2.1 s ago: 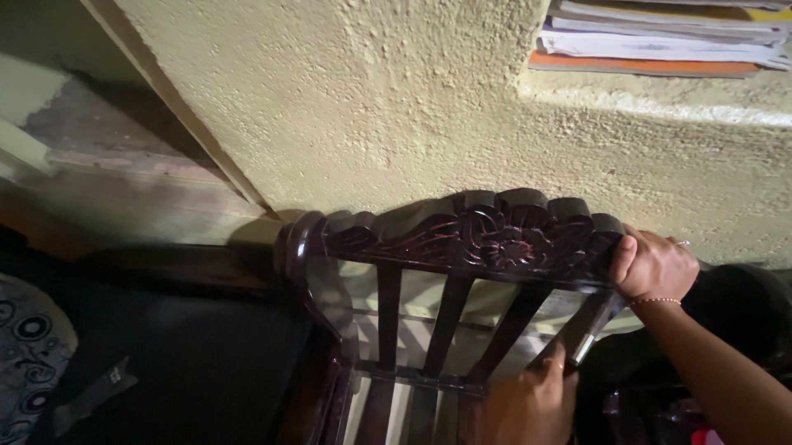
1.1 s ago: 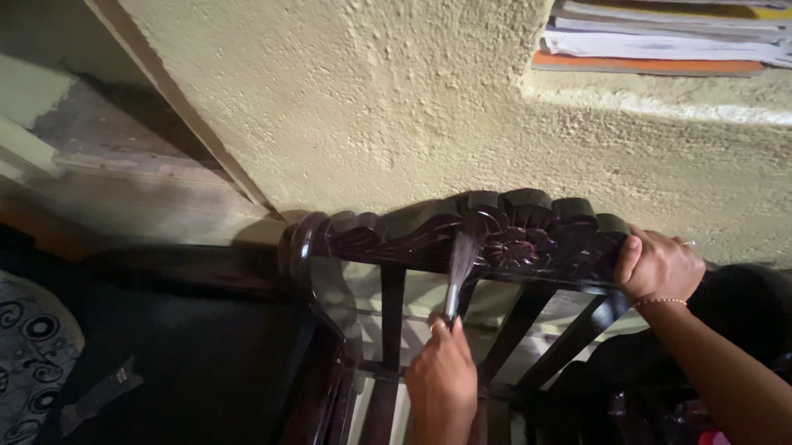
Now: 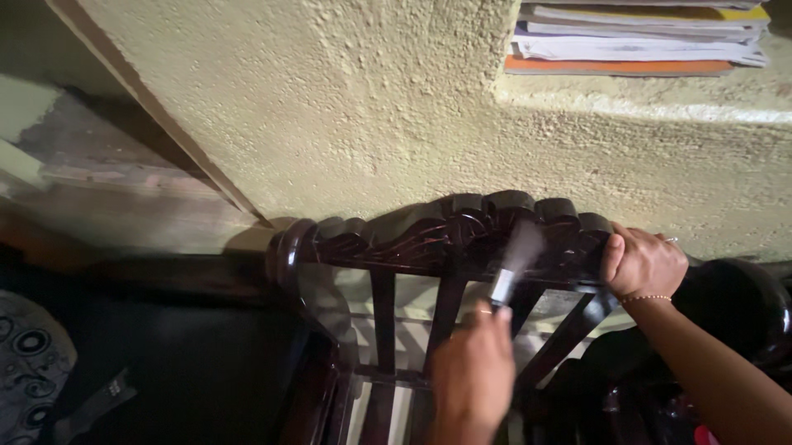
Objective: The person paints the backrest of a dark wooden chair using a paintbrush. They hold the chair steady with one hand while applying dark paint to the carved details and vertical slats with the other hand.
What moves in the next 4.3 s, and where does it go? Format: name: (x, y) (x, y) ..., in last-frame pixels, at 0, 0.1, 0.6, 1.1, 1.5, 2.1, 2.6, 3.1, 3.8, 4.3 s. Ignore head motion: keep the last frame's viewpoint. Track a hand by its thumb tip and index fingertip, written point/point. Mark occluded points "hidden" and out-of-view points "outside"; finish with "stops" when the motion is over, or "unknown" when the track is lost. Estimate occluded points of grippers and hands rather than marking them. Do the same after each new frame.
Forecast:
paintbrush with black and red handle: (497, 302) (435, 297) (506, 284) (346, 322) (513, 316) (332, 325) (522, 317) (376, 309) (329, 313) (496, 316)
left hand: (497, 312)/(486, 320) (439, 309)/(434, 323) (504, 305)/(481, 289) (362, 326)/(356, 338) (513, 325)/(495, 320) (346, 334)/(339, 340) (519, 337)/(501, 326) (390, 322)/(373, 322) (344, 324)/(336, 331) (498, 333)/(479, 321)

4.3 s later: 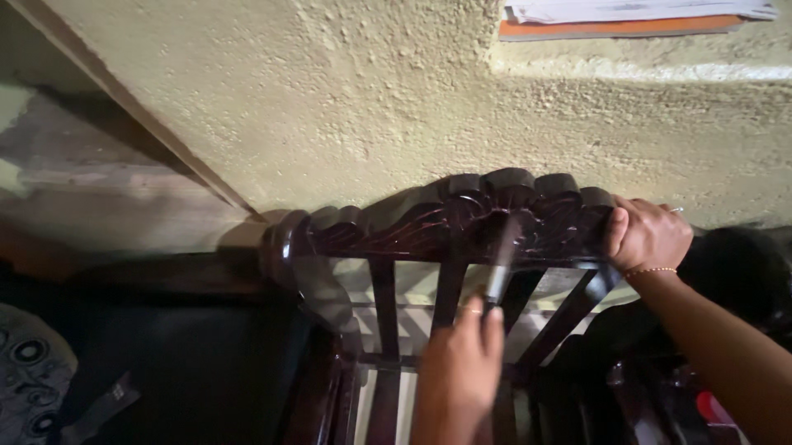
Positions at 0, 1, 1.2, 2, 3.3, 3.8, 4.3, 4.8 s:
paintbrush with black and red handle: (493, 297) (498, 310) (504, 307) (585, 302) (523, 304) (664, 327) (558, 324) (733, 345)
left hand: (494, 314)/(476, 303) (494, 281)/(511, 295) (496, 282)/(510, 289) (301, 207)/(287, 199) (308, 215)/(305, 217) (304, 212)/(301, 212) stops
right hand: (616, 205)/(611, 207) (575, 264)/(601, 235) (495, 354)/(515, 283) (576, 295)/(580, 260) (512, 290)/(532, 258) (643, 315)/(670, 285) (549, 313)/(562, 280) (717, 318)/(739, 298)

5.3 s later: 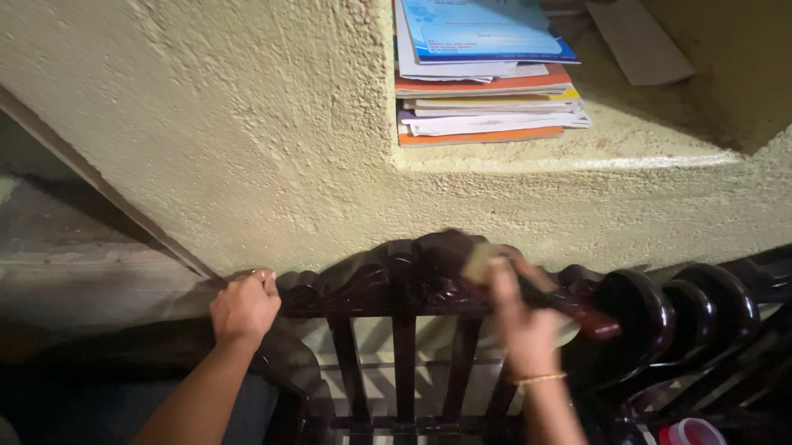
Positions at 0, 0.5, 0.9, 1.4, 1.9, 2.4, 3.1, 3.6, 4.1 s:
paintbrush with black and red handle: (520, 282) (610, 272) (632, 295) (659, 315) (638, 342) (474, 360) (505, 333) (536, 356) (552, 341)
right hand: (497, 271)/(500, 273) (590, 261)/(596, 253) (614, 279)/(623, 270) (635, 296)/(651, 278) (617, 331)/(634, 315) (459, 354)/(463, 316) (493, 312)/(505, 287) (538, 311)/(524, 313) (532, 320)/(552, 296)

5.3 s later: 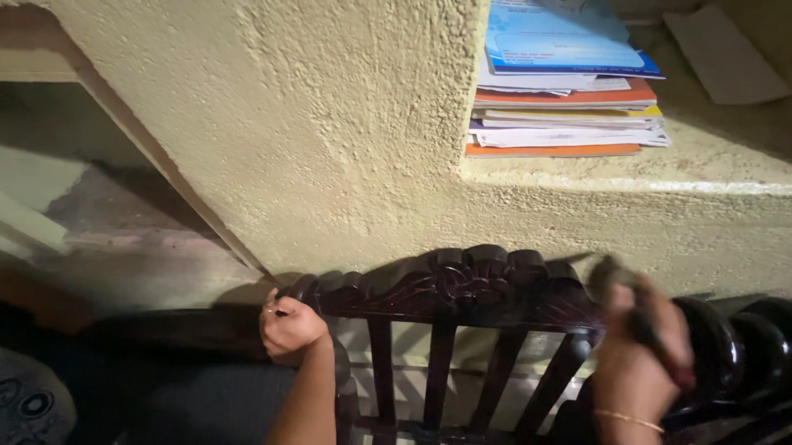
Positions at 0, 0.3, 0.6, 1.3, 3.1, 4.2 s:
paintbrush with black and red handle: (637, 319) (435, 296) (638, 334) (462, 365) (550, 383) (561, 423)
right hand: (612, 285)/(631, 272) (423, 279)/(429, 260) (619, 301)/(621, 286) (449, 353)/(451, 323) (545, 377)/(540, 360) (549, 397)/(554, 382)

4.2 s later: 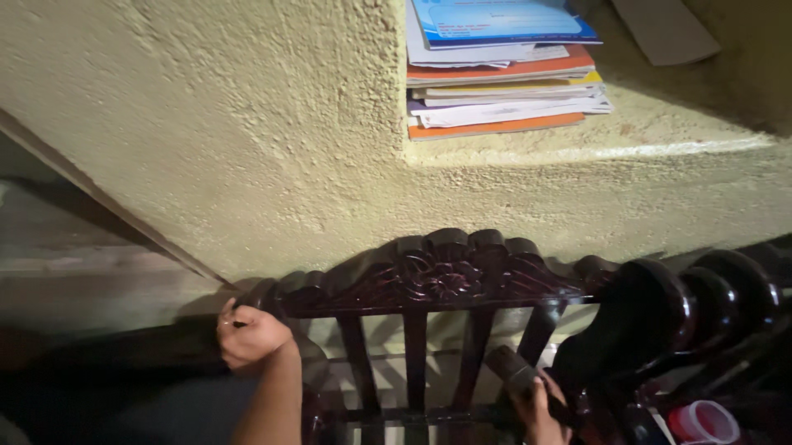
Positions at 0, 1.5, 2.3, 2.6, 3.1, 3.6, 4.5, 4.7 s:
paintbrush with black and red handle: (541, 394) (540, 412) (686, 432) (701, 384) (715, 373) (711, 391) outside outside
left hand: (229, 310)/(233, 300) (219, 313)/(227, 302) (206, 308)/(214, 301) (203, 307)/(212, 300) (202, 301)/(210, 296) (216, 283)/(209, 277) (609, 250)/(563, 227) (579, 222)/(543, 218)
right hand: (528, 370)/(532, 355) (574, 384)/(557, 373) (708, 391)/(682, 375) (746, 384)/(713, 370) (746, 379)/(721, 365) (743, 398)/(721, 386) outside outside

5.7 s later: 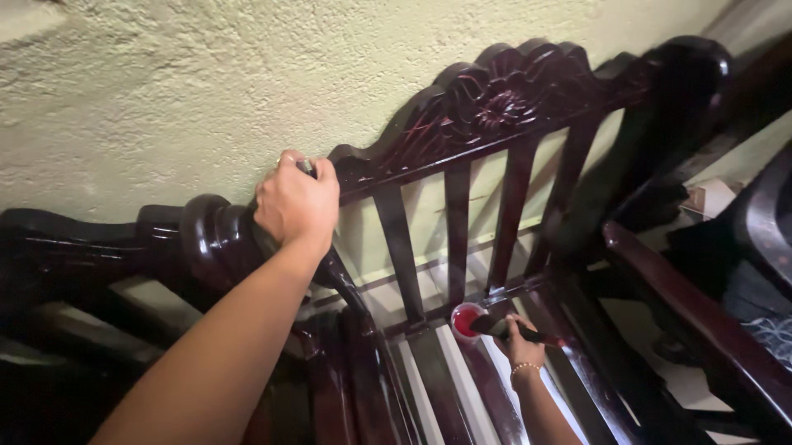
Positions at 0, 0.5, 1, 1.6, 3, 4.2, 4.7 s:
paintbrush with black and red handle: (515, 330) (506, 331) (509, 330) (510, 256) (538, 201) (418, 265) (543, 205)
left hand: (318, 161)/(301, 163) (321, 163)/(304, 164) (320, 168)/(306, 167) (319, 174)/(303, 169) (302, 175)/(295, 174) (303, 176)/(299, 177) (303, 177)/(302, 184)
right hand: (511, 319)/(511, 317) (502, 326)/(506, 316) (501, 325)/(505, 315) (510, 242)/(496, 222) (517, 184)/(528, 160) (399, 256)/(405, 233) (525, 186)/(532, 166)

